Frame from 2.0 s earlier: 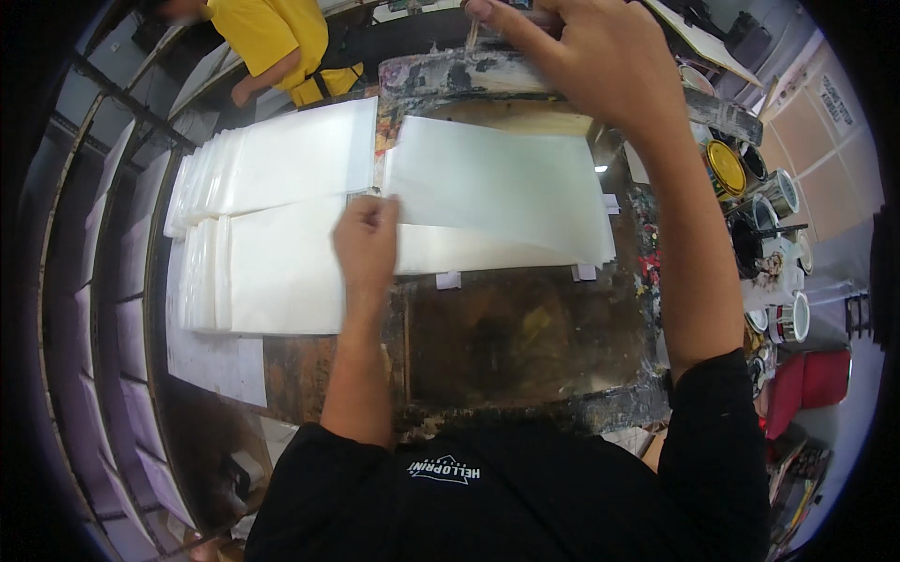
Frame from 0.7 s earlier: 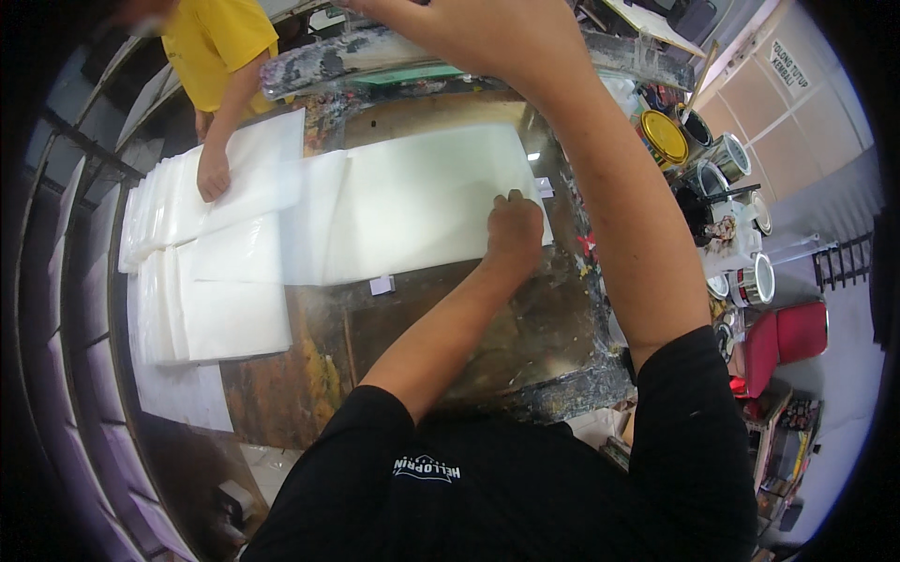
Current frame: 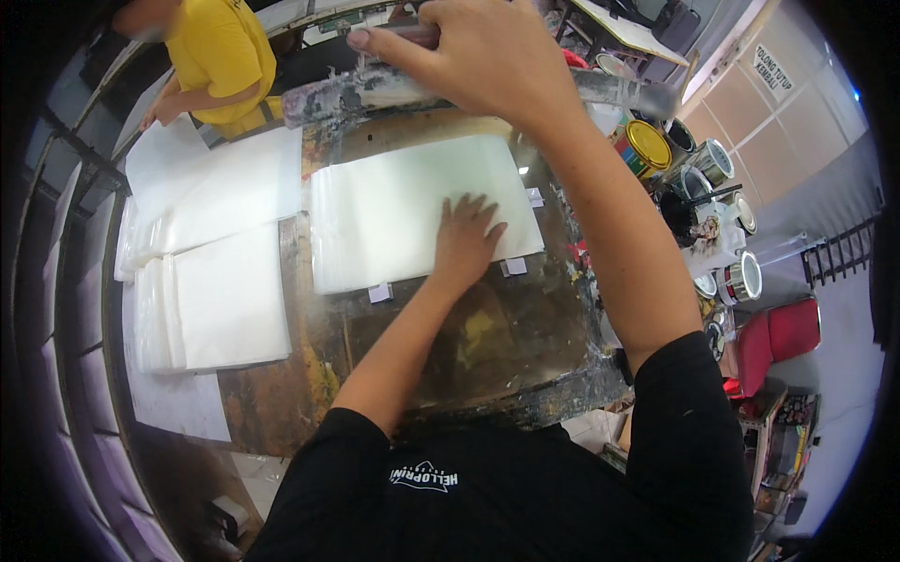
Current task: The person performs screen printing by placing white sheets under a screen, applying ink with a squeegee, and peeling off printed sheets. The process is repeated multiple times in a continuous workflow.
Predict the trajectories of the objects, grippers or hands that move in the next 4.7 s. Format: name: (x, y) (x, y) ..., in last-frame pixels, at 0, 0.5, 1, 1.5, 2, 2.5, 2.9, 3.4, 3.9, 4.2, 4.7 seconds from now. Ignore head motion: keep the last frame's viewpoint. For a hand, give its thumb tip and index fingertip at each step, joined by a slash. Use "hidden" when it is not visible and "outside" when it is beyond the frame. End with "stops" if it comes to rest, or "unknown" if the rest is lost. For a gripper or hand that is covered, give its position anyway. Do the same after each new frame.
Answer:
screen printing frame with green mesh: (457, 93) (453, 80) (451, 83) (457, 82) (444, 99) (460, 193) (458, 194) (459, 189) (450, 149) (443, 98) (457, 97)
wooden squeegee: (419, 34) (412, 11) (415, 24) (419, 36) (422, 48) (450, 279) (424, 157) (431, 193) (432, 135) (421, 38) (419, 43)
translucent white plastic sheet: (425, 214) (435, 218) (430, 215) (346, 228) (346, 228) (346, 228) (346, 228) (346, 228) (346, 228) (432, 215) (385, 202)
left hand: (503, 226)/(492, 203) (488, 175)/(458, 137) (489, 178)/(459, 142) (512, 283)/(500, 234) (471, 241)/(411, 190) (424, 317)/(371, 274) (420, 326)/(370, 273) (418, 317)/(365, 270) (412, 251)/(338, 199) (432, 309)/(375, 270) (300, 246)/(264, 224)
right hand: (364, 39)/(450, 52) (354, 12)/(453, 42) (358, 16)/(453, 37) (367, 9)/(452, 26) (372, 68)/(451, 67) (464, 292)/(448, 272) (435, 165)/(425, 149) (441, 208)/(438, 186) (384, 147)/(453, 125) (364, 49)/(452, 54) (356, 55)/(433, 56)

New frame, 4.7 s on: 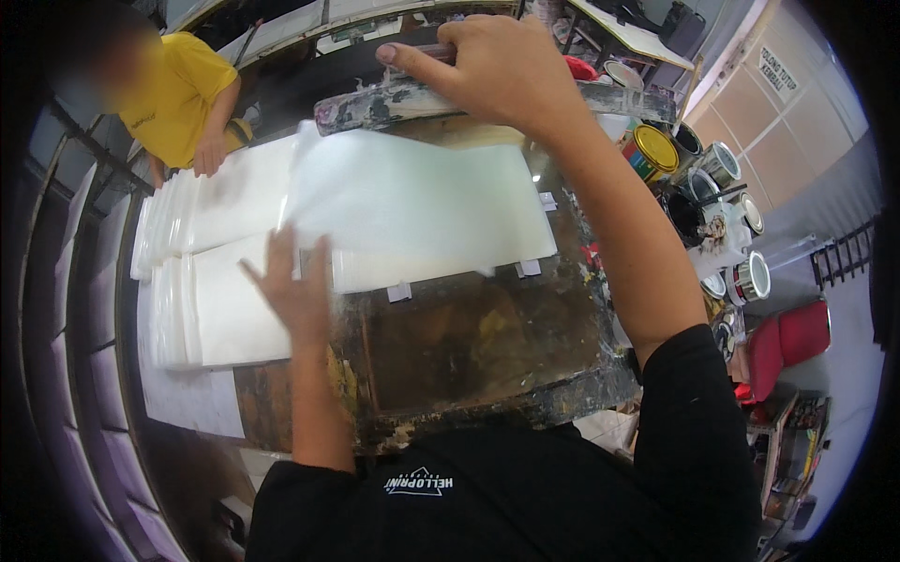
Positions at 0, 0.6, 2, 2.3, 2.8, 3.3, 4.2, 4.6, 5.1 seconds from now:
screen printing frame with green mesh: (478, 104) (475, 99) (483, 83) (478, 92) (476, 197) (474, 197) (482, 164) (461, 97) (458, 96)
wooden squeegee: (443, 53) (430, 39) hidden hidden (467, 273) (438, 153) (467, 199) (442, 43) (450, 48)
translucent white plastic sheet: (408, 204) (311, 234) hidden hidden hidden hidden hidden hidden hidden
left hand: (324, 245)/(288, 222) (515, 253)/(509, 221) (512, 261)/(510, 233) (481, 234)/(462, 202) (444, 317)/(387, 270) (446, 324)/(389, 271) (419, 238)/(363, 207) (445, 302)/(392, 266) (466, 297)/(401, 258)
right hand: (385, 63)/(455, 65) (377, 38)/(469, 67) (393, 21)/(481, 55) (392, 39)/(475, 64) (484, 282)/(469, 262) (448, 162)/(441, 146) (430, 204)/(483, 180) (393, 49)/(469, 56) (401, 56)/(474, 60)

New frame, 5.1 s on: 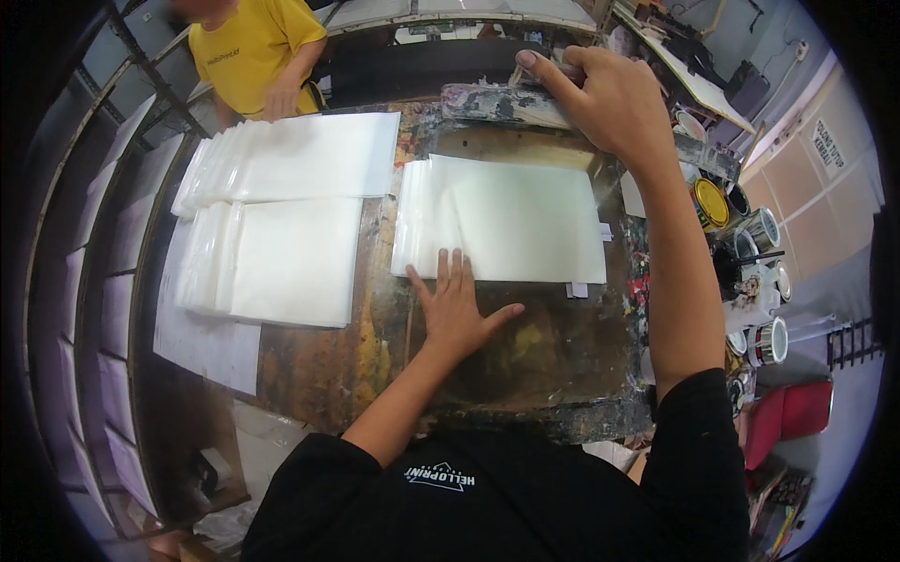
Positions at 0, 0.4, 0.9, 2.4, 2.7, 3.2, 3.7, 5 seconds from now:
screen printing frame with green mesh: (562, 115) (580, 116) (584, 114) (544, 219) (541, 213) (549, 208) (566, 187) (574, 105)
wooden squeegee: (565, 70) (566, 71) (554, 52) (516, 294) (512, 194) (520, 188) (542, 227) (566, 59)
translucent white plastic sheet: (517, 221) (497, 212) (345, 213) hidden hidden hidden hidden hidden
translucent white plastic sheet: hidden hidden (433, 221) (433, 221) (433, 221) (433, 221) (433, 221) (526, 222)
left hand: (515, 304)/(461, 254) (464, 228)/(412, 196) (548, 276)/(555, 248) (486, 324)/(440, 267) (488, 326)/(445, 269) (490, 319)/(444, 260) (499, 245)/(445, 197) (519, 252)/(461, 210)
right hand: (524, 65)/(580, 87) (529, 67)/(574, 78) (515, 43)/(574, 80) (531, 305)/(523, 285) (523, 207)/(516, 191) (525, 201)/(523, 186) (514, 225)/(560, 210) (525, 53)/(576, 79)

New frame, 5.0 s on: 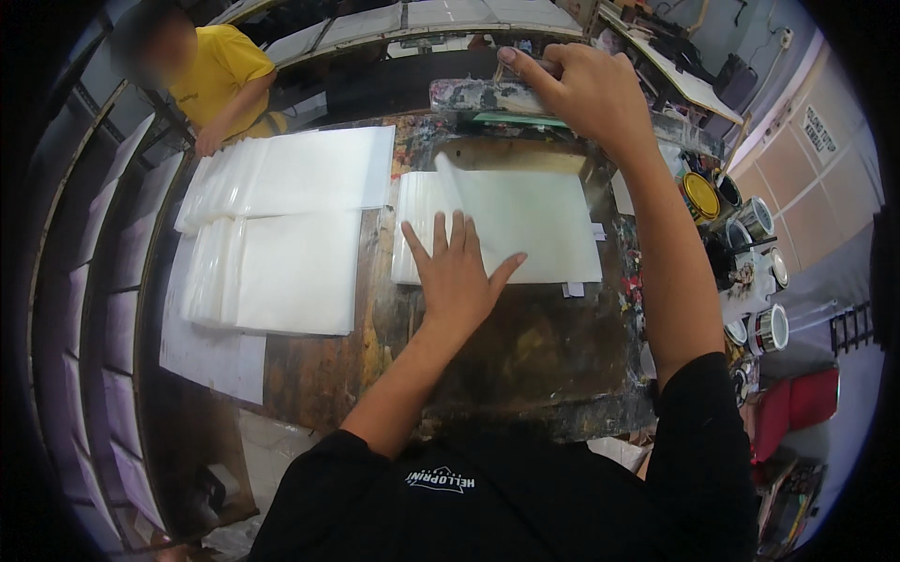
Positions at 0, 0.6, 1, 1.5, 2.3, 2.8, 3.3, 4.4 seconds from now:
screen printing frame with green mesh: (555, 110) (572, 113) (569, 112) (570, 116) (536, 218) (534, 218) (544, 215) (548, 126)
wooden squeegee: (546, 66) (544, 55) hidden hidden (512, 293) (503, 162) (522, 263) (548, 80)
translucent white plastic sheet: (517, 225) (347, 236) (184, 154) stops
left hand: (513, 254)/(456, 217) (451, 254)/(449, 220) (554, 292)/(563, 268) (547, 265)/(544, 230) (484, 326)/(441, 273) (487, 323)/(440, 266) (487, 314)/(443, 262) (502, 307)/(448, 265)
right hand: (505, 63)/(557, 84) (505, 50)/(560, 80) (505, 31)/(565, 65) (493, 40)/(555, 66) (519, 304)/(516, 282) (507, 171)/(504, 156) (519, 274)/(532, 250) (508, 69)/(561, 96)

